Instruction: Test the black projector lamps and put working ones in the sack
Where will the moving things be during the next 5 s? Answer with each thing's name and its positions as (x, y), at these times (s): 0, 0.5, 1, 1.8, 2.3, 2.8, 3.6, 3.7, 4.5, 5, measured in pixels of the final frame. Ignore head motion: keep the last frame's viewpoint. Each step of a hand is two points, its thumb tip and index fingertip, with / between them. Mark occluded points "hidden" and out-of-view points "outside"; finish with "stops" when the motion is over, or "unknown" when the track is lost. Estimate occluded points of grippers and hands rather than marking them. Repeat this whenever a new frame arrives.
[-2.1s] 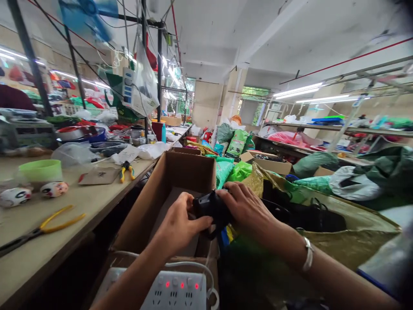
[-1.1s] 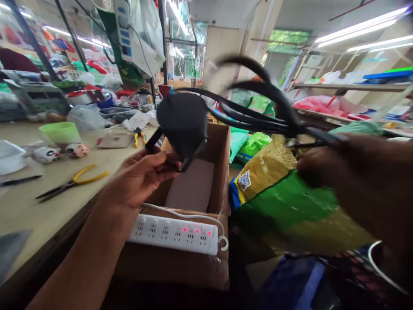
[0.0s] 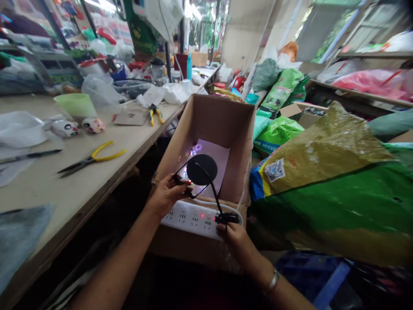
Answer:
black projector lamp: (201, 170) (203, 170) (203, 170) (214, 175) (246, 218) (260, 228) (335, 303) outside (313, 309) outside
left hand: (189, 186)/(182, 179) (197, 184)/(191, 175) (197, 185)/(192, 176) (200, 186)/(191, 180) (222, 228)/(233, 221) (254, 260)/(244, 219) outside/(313, 273) outside/(314, 285) outside/(309, 291) outside/(309, 290)
right hand: (221, 228)/(213, 228) (221, 227)/(217, 230) (221, 229)/(217, 229) (227, 221)/(223, 224) (248, 241)/(255, 211) (270, 255)/(268, 222) outside outside outside outside

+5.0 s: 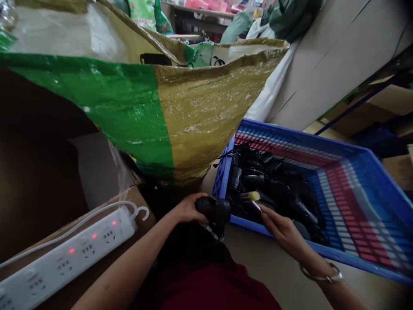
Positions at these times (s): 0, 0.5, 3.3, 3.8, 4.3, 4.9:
black projector lamp: (214, 212) (201, 202) hidden hidden hidden hidden
black projector lamp: hidden hidden hidden (224, 7) hidden outside
screwdriver with yellowish tip: (257, 206) (240, 196) hidden hidden hidden hidden
left hand: (208, 224)/(210, 200) (188, 197)/(203, 212) unknown
right hand: (261, 218)/(252, 204) (245, 203)/(241, 198) (216, 76)/(206, 69) unknown

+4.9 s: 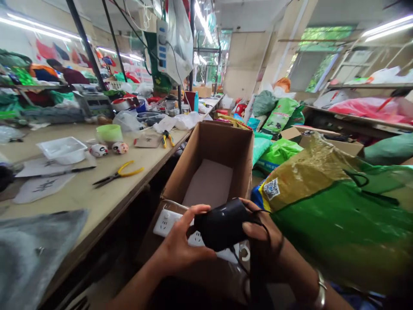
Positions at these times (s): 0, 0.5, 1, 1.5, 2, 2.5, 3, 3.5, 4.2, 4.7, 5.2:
black projector lamp: (223, 225) (228, 268) (223, 229) (207, 185) (201, 184) (202, 186) (201, 187) (203, 189) (244, 235) (249, 256) (264, 282)
left hand: (211, 245)/(208, 208) (220, 269)/(213, 254) (205, 241)/(200, 233) (196, 206)/(188, 201) (191, 200)/(184, 196) (198, 192)/(194, 187) (196, 192)/(194, 187) (199, 194)/(195, 190) (222, 239)/(227, 232) (248, 295)/(238, 231) (238, 299)/(255, 258)
right hand: (244, 228)/(234, 201) outside/(221, 272) unknown

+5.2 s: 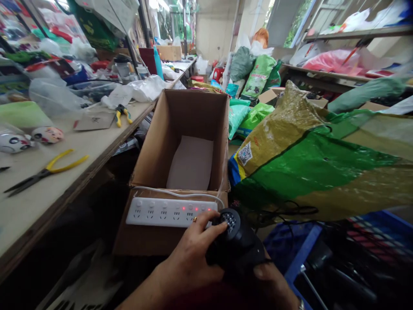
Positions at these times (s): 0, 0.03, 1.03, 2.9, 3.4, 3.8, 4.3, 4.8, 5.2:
black projector lamp: (237, 241) (238, 242) (381, 258) hidden hidden hidden hidden hidden hidden
black projector lamp: hidden hidden hidden hidden hidden (203, 160) (201, 181) (202, 174) (155, 150)
right hand: (256, 271)/(237, 229) (258, 274)/(238, 228) (405, 267)/(399, 277) unknown

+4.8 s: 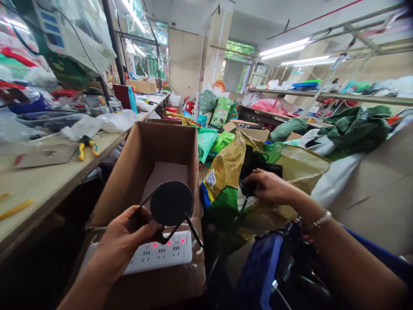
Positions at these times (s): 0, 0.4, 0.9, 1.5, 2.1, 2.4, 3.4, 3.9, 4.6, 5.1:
black projector lamp: (172, 204) (125, 186) (133, 212) (132, 199) (131, 197) (131, 199) (184, 228) (202, 238) (198, 245) (192, 245)
left hand: (162, 221)/(154, 214) (126, 211)/(119, 205) (120, 233)/(117, 224) (128, 212)/(124, 204) (126, 209)/(119, 203) (125, 210)/(119, 203) (169, 245)/(168, 234) (198, 292)/(179, 236) (200, 240)/(187, 225) (168, 266)/(178, 221)
right hand: (257, 190)/(245, 187) (258, 171)/(251, 162) (181, 245)/(174, 248) (179, 254)/(168, 256) (177, 252)/(170, 250) (176, 253)/(170, 251) (186, 252)/(198, 218) (209, 256)/(207, 236) (211, 249)/(195, 282) (204, 247)/(201, 236)

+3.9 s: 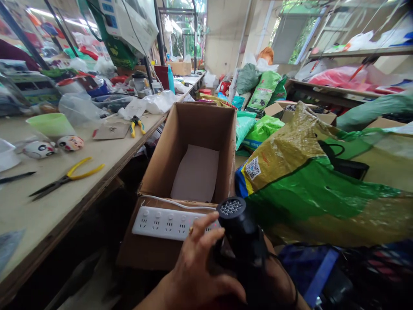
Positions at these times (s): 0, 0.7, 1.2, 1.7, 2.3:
black projector lamp: (241, 231) (235, 236) (230, 235) (233, 237) (237, 242)
left hand: (237, 286)/(221, 225) (239, 232)/(223, 212) (209, 251)/(215, 206) (211, 265)/(212, 206) (218, 261)/(217, 215)
right hand: (248, 251)/(244, 229) (248, 244)/(229, 270) (244, 242)/(238, 227) (230, 266)/(245, 222) (239, 265)/(251, 229)

